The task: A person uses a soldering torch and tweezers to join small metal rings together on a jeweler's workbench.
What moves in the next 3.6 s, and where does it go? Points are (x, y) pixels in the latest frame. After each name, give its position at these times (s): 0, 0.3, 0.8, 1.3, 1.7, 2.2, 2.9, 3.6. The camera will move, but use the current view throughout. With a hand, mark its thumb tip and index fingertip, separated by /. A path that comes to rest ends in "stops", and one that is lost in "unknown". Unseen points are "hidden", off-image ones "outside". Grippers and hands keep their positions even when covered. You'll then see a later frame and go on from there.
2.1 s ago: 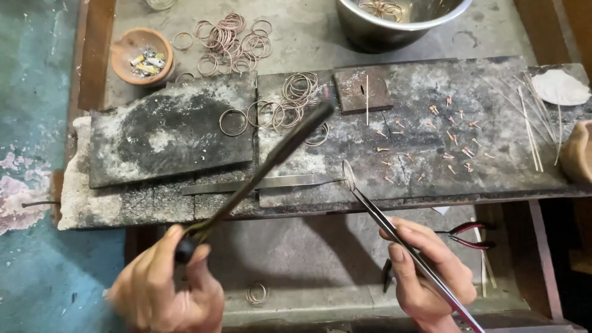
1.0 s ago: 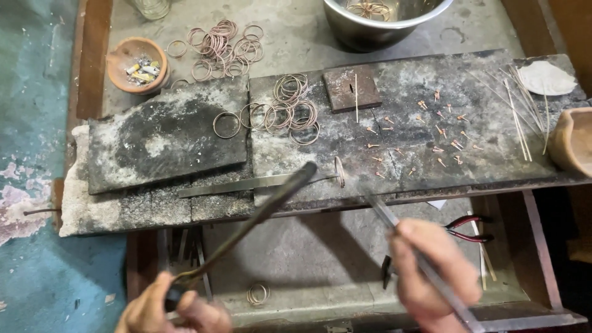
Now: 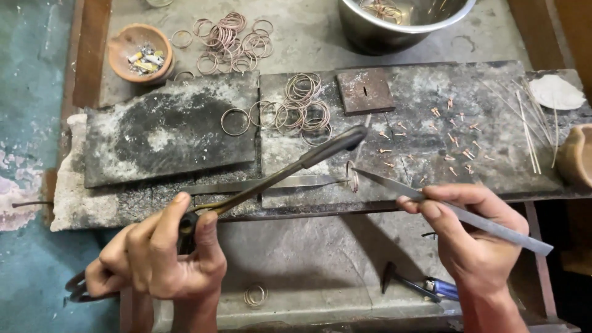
black soldering torch: (273, 178) (255, 202) (262, 211) (257, 212) (258, 211) (259, 210) (256, 208) (214, 181)
long steel tweezers: (451, 210) (448, 210) (443, 213) (442, 213) (442, 212) (443, 213) (443, 211) (507, 190)
thin solder wire: (362, 142) (382, 143) (378, 147) (377, 146) (376, 147) (376, 147) (374, 148) (372, 117)
left hand: (205, 215)/(183, 197) (173, 246)/(146, 221) (148, 266)/(129, 221) (153, 262)/(124, 217) (153, 262)/(123, 214) (154, 261)/(126, 213) (154, 261)/(125, 213) (133, 250)/(105, 212)
right hand: (426, 205)/(431, 193) (431, 208)/(439, 196) (422, 209)/(431, 200) (421, 211)/(428, 199) (420, 210)/(428, 200) (419, 211)/(428, 199) (421, 210)/(430, 196) (475, 170)/(488, 157)

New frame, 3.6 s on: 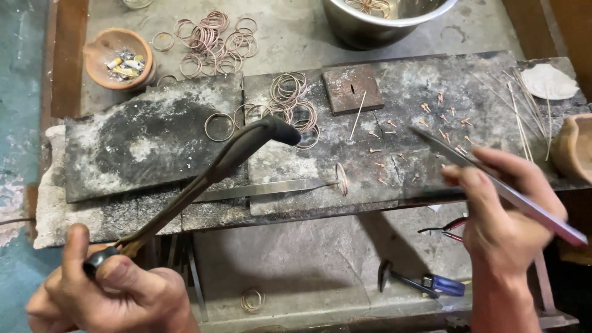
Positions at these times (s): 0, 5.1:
black soldering torch: (194, 190) (181, 201)
long steel tweezers: (498, 185) (443, 264)
left hand: (107, 269)/(78, 229) (125, 244)/(123, 239)
right hand: (464, 165)/(478, 151) (423, 281)/(406, 270)

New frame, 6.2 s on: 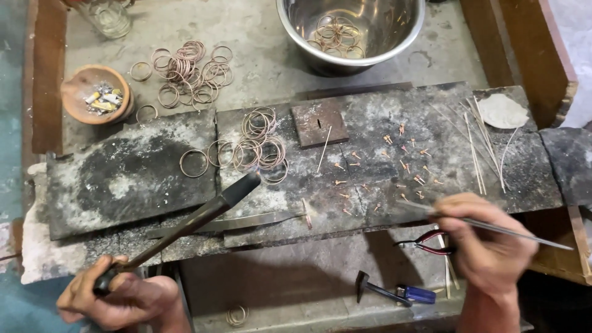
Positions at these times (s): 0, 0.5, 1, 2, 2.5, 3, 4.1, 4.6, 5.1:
black soldering torch: (180, 231) (180, 234) (177, 229) (160, 238) (163, 233) (159, 236) (163, 236) (169, 237) (164, 238)
long steel tweezers: (483, 225) (415, 220) (507, 227) (414, 224) (499, 220) (497, 225) (484, 221) (436, 232) (407, 229)
small copper pin: hidden hidden hidden hidden (405, 166) (405, 166) (403, 167) (368, 201) (330, 203)
left hand: (114, 282)/(101, 256) (110, 283)/(100, 261) (115, 273)/(98, 257) (92, 286)/(85, 268) (101, 277)/(90, 262) (96, 285)/(87, 265) (98, 285)/(89, 264) (98, 286)/(98, 263) (92, 287)/(92, 267)
right hand: (443, 221)/(445, 211) (388, 225)/(389, 214) (482, 220)/(489, 211) (389, 227)/(390, 217) (477, 204)/(486, 201) (472, 204)/(477, 203) (464, 204)/(471, 201) (404, 222)/(406, 216) (383, 225)/(385, 218)

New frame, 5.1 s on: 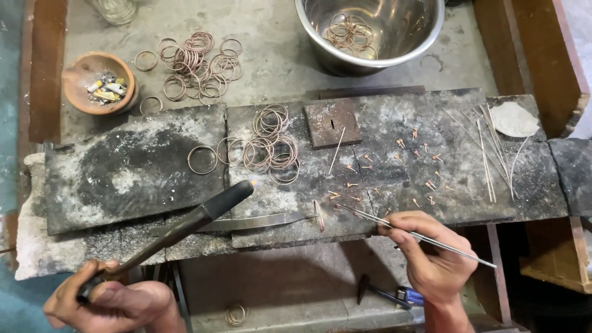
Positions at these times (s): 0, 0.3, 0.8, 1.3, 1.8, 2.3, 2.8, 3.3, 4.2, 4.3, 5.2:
long steel tweezers: (416, 236) (421, 240) (519, 239) (514, 246) (434, 241) (427, 241) (420, 227) (523, 229) (422, 253) (408, 250) (486, 218)
small copper pin: (430, 185) (430, 185) (427, 185) (427, 187) (349, 198) (349, 199) (352, 187) stops
right hand: (392, 230)/(394, 224) (392, 232)/(394, 223) (497, 221)/(509, 219) (487, 223)/(491, 228) (408, 233)/(412, 227) (404, 236)/(409, 232) (393, 217)/(398, 212) (522, 215)/(523, 218) (397, 245)/(402, 240) (383, 244)/(390, 239) (464, 201)/(476, 195)

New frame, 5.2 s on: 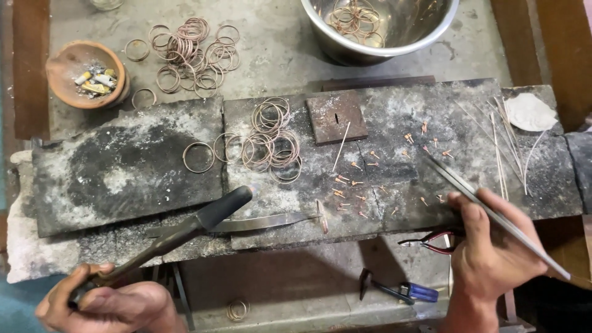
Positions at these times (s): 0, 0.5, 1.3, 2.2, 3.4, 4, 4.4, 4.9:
long steel tweezers: (495, 216) (482, 210) (502, 212) (486, 215) (476, 225) (483, 227) (494, 216) (441, 238)
small copper pin: (405, 154) (404, 154) (399, 164) (397, 166) (386, 175) stops
left hand: (84, 297)/(85, 272) (86, 291)/(82, 267) (93, 282)/(86, 262) (92, 284)/(83, 262) (88, 290)/(83, 267) (89, 289)/(83, 267) (89, 290)/(80, 267) (99, 303)/(74, 270)
right hand: (472, 197)/(484, 191) (459, 193)/(468, 189) (479, 191)/(489, 190) (464, 202)/(471, 196) (454, 213)/(458, 210) (461, 215)/(470, 207) (475, 198)/(484, 192) (425, 234)/(435, 224)

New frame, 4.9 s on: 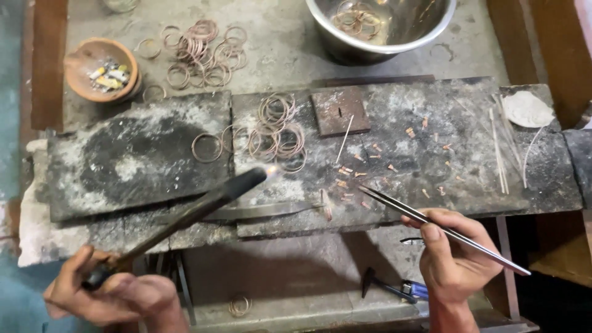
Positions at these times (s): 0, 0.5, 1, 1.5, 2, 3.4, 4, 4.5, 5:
black soldering torch: (176, 225) (174, 202) (183, 221) (166, 219) (161, 215) (162, 222) (170, 214) (163, 218) hidden
long steel tweezers: (444, 230) (453, 227) (447, 224) (413, 270) (420, 293) (525, 237) (456, 246) (515, 248) (562, 217)
left hand: (111, 280)/(87, 251) (79, 276)/(58, 247) (89, 286)/(83, 255) (88, 304)/(67, 267) (95, 292)/(72, 266) (93, 303)/(99, 296) (96, 288)/(78, 263) (88, 296)/(74, 262) unknown
right hand: (428, 226)/(438, 217) (430, 220)/(439, 209) (431, 218)/(437, 209) (393, 265)/(394, 253) (402, 287)/(401, 277) (511, 211)/(517, 208) (433, 238)/(436, 228) (495, 227)/(496, 220) (559, 212)/(567, 208)

